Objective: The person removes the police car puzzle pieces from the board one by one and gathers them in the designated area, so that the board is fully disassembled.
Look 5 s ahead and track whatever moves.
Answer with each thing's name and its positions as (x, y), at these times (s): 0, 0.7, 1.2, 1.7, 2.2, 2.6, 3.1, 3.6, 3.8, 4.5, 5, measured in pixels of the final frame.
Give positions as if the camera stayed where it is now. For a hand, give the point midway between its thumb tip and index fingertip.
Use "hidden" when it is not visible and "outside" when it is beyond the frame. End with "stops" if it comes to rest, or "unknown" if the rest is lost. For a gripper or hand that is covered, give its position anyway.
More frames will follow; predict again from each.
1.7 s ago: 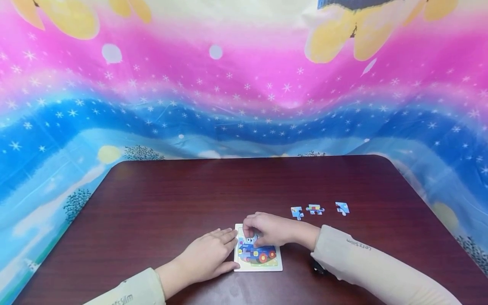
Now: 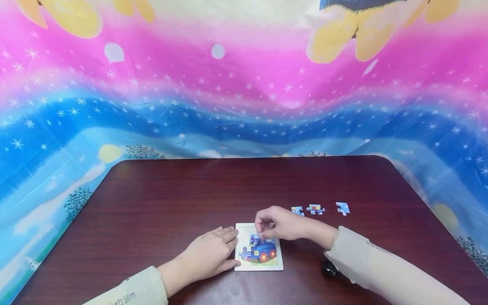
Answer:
blue puzzle piece with car hood: (255, 240) (284, 234) (304, 229) stops
right hand: (262, 238) (292, 231) (307, 227) (310, 228) (302, 224) (278, 231) (260, 241) (259, 247) stops

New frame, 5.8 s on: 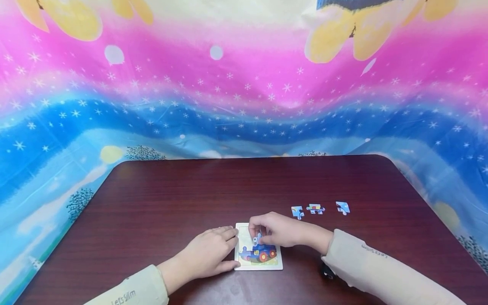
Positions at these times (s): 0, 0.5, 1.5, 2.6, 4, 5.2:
blue puzzle piece with eye and badge: (258, 241) (267, 235) (319, 224) (326, 228) hidden (324, 225)
right hand: (258, 242) (267, 234) (318, 220) (326, 224) (271, 239) (267, 251)

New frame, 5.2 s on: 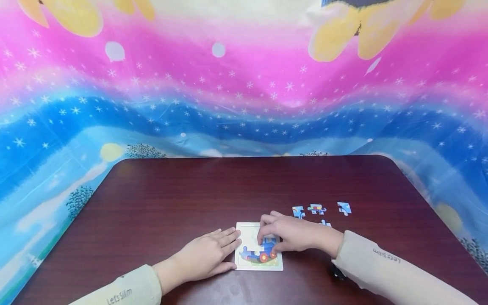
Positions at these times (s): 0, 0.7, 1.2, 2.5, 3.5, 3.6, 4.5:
blue puzzle piece with car rear: (270, 242) (270, 242) (269, 242) (294, 228) (348, 222) (351, 224) (356, 229)
right hand: (268, 251) (268, 251) (267, 251) (294, 227) (350, 220) (352, 221) (354, 225)

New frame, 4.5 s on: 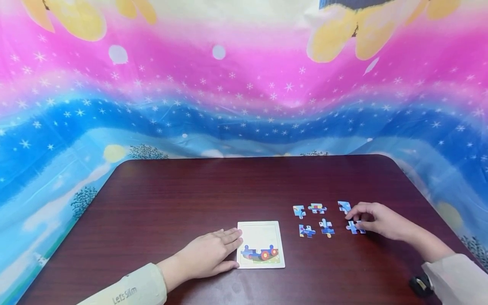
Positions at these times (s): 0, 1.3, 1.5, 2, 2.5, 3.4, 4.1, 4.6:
right hand: (354, 223) (273, 232) (262, 240) (254, 250) stops

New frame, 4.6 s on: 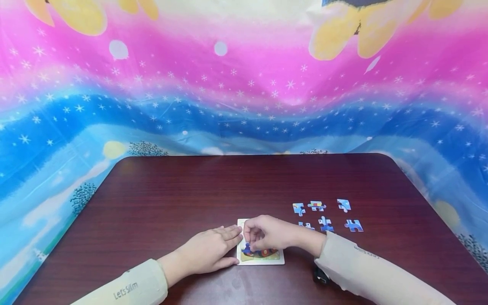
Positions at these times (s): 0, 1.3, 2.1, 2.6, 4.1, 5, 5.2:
corner puzzle piece with front bumper: (247, 252) (299, 240) (313, 251) (312, 250) hidden (314, 253) (314, 253)
right hand: (252, 248) (302, 234) (314, 245) (312, 239) (268, 254) stops

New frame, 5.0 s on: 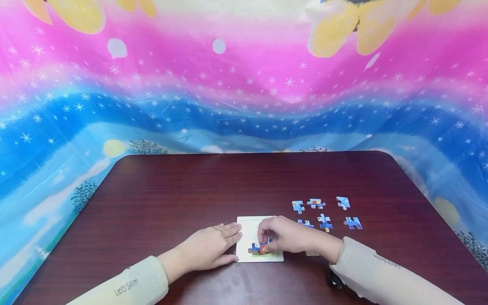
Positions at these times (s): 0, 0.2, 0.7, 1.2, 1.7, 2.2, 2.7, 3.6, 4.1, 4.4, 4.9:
edge puzzle piece with front wheel: (258, 250) (259, 250) (259, 250) (273, 245) (302, 241) (331, 240) (339, 248) (339, 250) (339, 250) hidden hidden
right hand: (265, 249) (265, 251) (265, 249) (281, 243) (309, 239) (340, 237) (346, 243) (324, 233) (284, 238) (274, 243) (271, 248)

